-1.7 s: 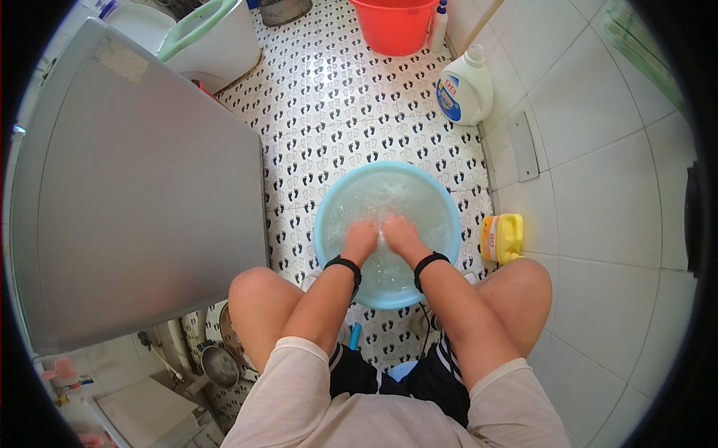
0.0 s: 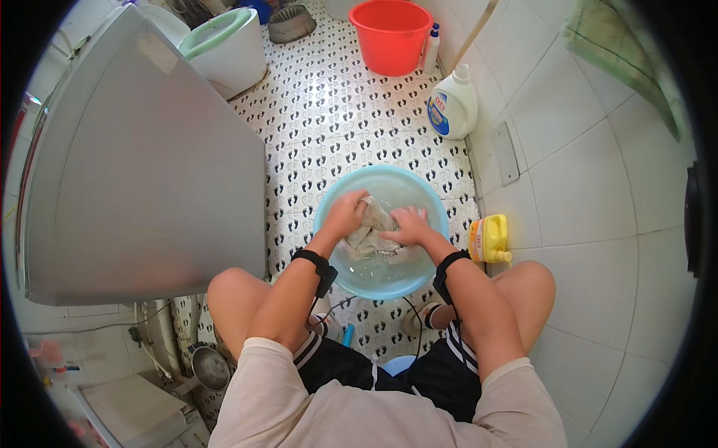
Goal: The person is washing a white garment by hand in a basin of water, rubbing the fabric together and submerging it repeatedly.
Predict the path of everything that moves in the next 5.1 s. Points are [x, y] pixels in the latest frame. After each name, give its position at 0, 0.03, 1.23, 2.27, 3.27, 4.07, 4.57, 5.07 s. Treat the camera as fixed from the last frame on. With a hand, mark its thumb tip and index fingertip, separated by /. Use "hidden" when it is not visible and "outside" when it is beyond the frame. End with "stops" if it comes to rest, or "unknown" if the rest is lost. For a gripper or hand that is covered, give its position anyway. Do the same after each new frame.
white garment: [376, 230] [376, 228] [386, 195] [378, 212] [375, 223] [377, 226] [380, 229] [378, 223]
left hand: [365, 202]/[366, 197] [365, 200]/[367, 195] [357, 151]/[360, 146] [364, 226]/[361, 188] [361, 229]/[367, 208] [367, 235]/[367, 212] [359, 247]/[358, 218] [372, 231]/[372, 211]
right hand: [384, 238]/[392, 221] [385, 234]/[392, 220] [418, 132]/[416, 123] [381, 228]/[391, 194] [388, 228]/[377, 206] [386, 242]/[382, 209] [397, 227]/[396, 212] [393, 199]/[404, 195]

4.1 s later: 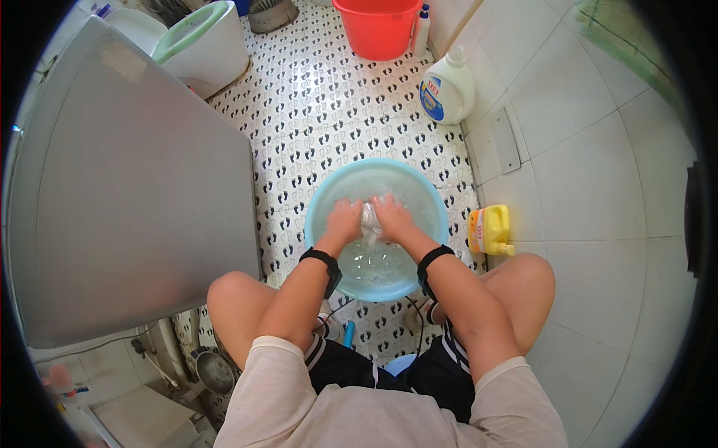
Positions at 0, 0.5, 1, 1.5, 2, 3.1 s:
white garment: [370, 221] [374, 224] [371, 220] [384, 200] [378, 188] [373, 221]
left hand: [360, 230]/[359, 206] [352, 244]/[349, 213] [365, 227]/[364, 206] [351, 185]/[350, 182] [339, 163]/[340, 157] [357, 242]/[360, 190]
right hand: [381, 236]/[375, 202] [391, 221]/[389, 206] [385, 194]/[397, 189] [408, 161]/[415, 146] [411, 150]/[407, 136] [383, 244]/[380, 191]

